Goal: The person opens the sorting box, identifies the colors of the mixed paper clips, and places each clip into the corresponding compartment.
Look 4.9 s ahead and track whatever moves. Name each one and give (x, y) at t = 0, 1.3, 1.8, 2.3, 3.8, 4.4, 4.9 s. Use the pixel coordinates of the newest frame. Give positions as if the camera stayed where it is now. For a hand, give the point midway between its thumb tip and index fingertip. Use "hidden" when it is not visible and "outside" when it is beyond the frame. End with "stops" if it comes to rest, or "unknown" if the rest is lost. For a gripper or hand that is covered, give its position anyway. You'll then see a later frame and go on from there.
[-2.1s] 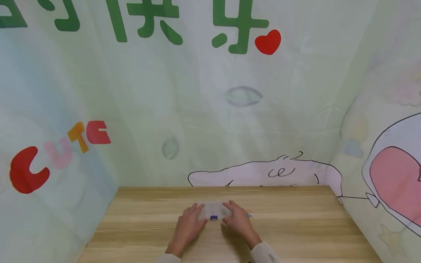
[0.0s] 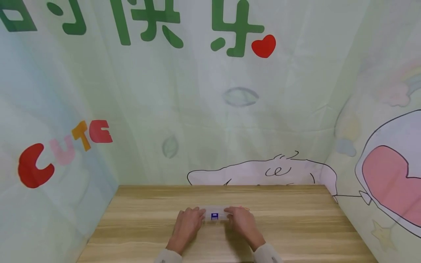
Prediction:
right hand: (219, 212) (214, 212) (213, 212) (211, 211) (207, 211) (210, 214) (211, 215)

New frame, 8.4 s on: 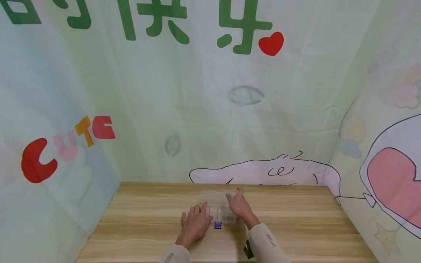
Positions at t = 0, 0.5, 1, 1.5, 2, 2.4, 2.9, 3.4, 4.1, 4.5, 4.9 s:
right hand: (225, 189) (224, 196) (222, 202) (222, 207) (222, 200) (234, 191) (248, 209) (245, 212) (244, 211) (244, 211) (243, 203)

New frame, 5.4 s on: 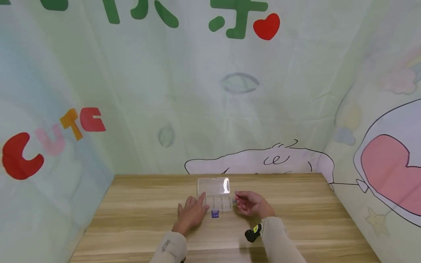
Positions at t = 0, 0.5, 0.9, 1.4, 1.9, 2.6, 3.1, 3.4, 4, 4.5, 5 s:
blue paper clip: (234, 194) (227, 196) stops
yellow paper clip: (242, 205) (242, 205) (242, 205) (242, 205) (242, 205) (242, 205) (242, 205) (244, 205) (240, 204) (233, 202) (227, 202)
right hand: (226, 192) (220, 193) (220, 192) (229, 192) (244, 195) (239, 203) (238, 203) (239, 204) (236, 202) (228, 196) (221, 196)

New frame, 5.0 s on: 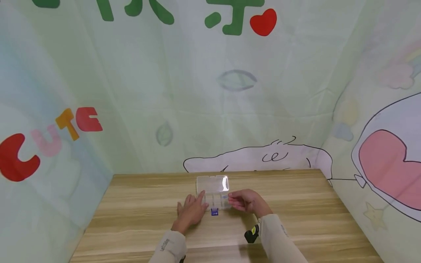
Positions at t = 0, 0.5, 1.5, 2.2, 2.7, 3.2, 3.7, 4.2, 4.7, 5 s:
blue paper clip: hidden hidden (240, 198) (240, 198) (239, 198) (240, 199) (240, 199) (235, 197) (229, 191) (227, 189)
right hand: (220, 194) (221, 194) (234, 192) (234, 198) (231, 199) (233, 199) (233, 199) (229, 197) (222, 188) (220, 185)

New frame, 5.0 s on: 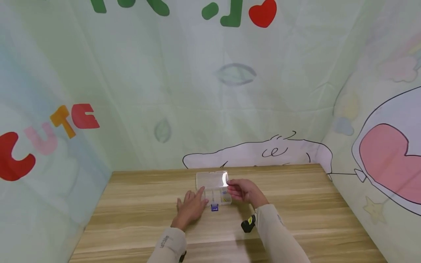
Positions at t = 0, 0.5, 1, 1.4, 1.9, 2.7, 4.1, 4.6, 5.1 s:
blue paper clip: (236, 194) (236, 194) (236, 194) (236, 194) (236, 194) (236, 194) (238, 195) (237, 195) (229, 188)
right hand: (219, 181) (220, 181) (223, 182) (241, 180) (240, 190) (229, 194) (233, 198) (230, 191) (222, 184)

